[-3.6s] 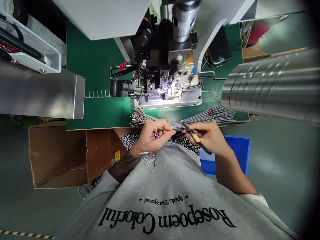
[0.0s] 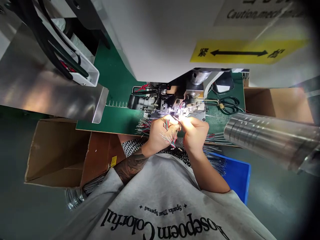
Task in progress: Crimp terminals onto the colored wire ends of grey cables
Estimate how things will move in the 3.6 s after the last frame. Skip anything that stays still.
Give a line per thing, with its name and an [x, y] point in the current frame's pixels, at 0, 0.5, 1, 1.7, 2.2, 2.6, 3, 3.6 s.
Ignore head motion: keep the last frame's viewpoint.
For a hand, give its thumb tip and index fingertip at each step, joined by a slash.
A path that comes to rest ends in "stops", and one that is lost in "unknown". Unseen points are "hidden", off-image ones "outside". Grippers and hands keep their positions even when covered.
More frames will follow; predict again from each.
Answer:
right hand: [177, 116]/[182, 130] [178, 113]/[186, 129] [178, 113]/[181, 129] [188, 120]/[183, 123] [180, 122]/[175, 123] [179, 119]/[176, 118] [178, 119]/[176, 118] [175, 128]/[174, 126]

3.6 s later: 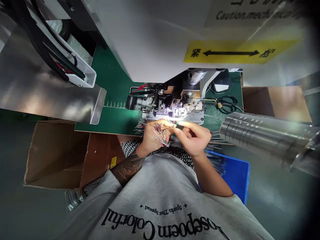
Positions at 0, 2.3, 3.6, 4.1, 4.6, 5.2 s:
bundle of grey cables with colored wire ends: [162, 134] [169, 136] [174, 135] [176, 135] stops
left hand: [183, 128]/[173, 133] [170, 132]/[163, 130] [174, 128]/[172, 135] [174, 128]/[174, 134] [175, 126]/[174, 135] [175, 123]/[175, 131]
right hand: [173, 127]/[172, 126] [166, 129]/[177, 137] [174, 120]/[179, 129] [172, 121]/[184, 131] [176, 122]/[180, 126] [177, 115]/[183, 128]

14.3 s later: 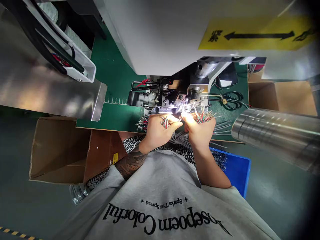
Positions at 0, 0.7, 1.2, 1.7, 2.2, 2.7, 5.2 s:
left hand: [182, 121]/[178, 127] [180, 120]/[176, 125] [180, 127]/[181, 128] [180, 129]/[182, 130] [179, 128]/[180, 128] [177, 128]/[180, 128] [186, 125]/[183, 124]
right hand: [180, 109]/[183, 119] [178, 109]/[187, 122] [184, 118]/[187, 132] [184, 119]/[188, 133] [183, 117]/[189, 134] [182, 117]/[189, 130] [180, 108]/[188, 114]

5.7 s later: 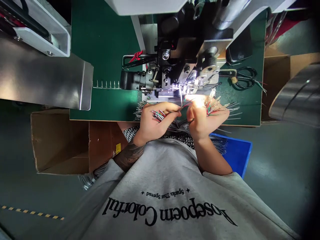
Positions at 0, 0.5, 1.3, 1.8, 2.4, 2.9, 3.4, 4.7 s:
left hand: [181, 112]/[180, 112] [173, 115]/[173, 115] [173, 115]/[173, 117] [180, 114]/[180, 113] [181, 109]/[181, 108] [181, 107]/[182, 108] [180, 104]/[179, 110] [184, 105]/[177, 114]
right hand: [182, 97]/[183, 102] [184, 98]/[183, 101] [183, 99]/[184, 101] [187, 105]/[189, 103] [190, 99]/[193, 118] [186, 98]/[192, 116] [185, 93]/[192, 111] [186, 96]/[193, 114]

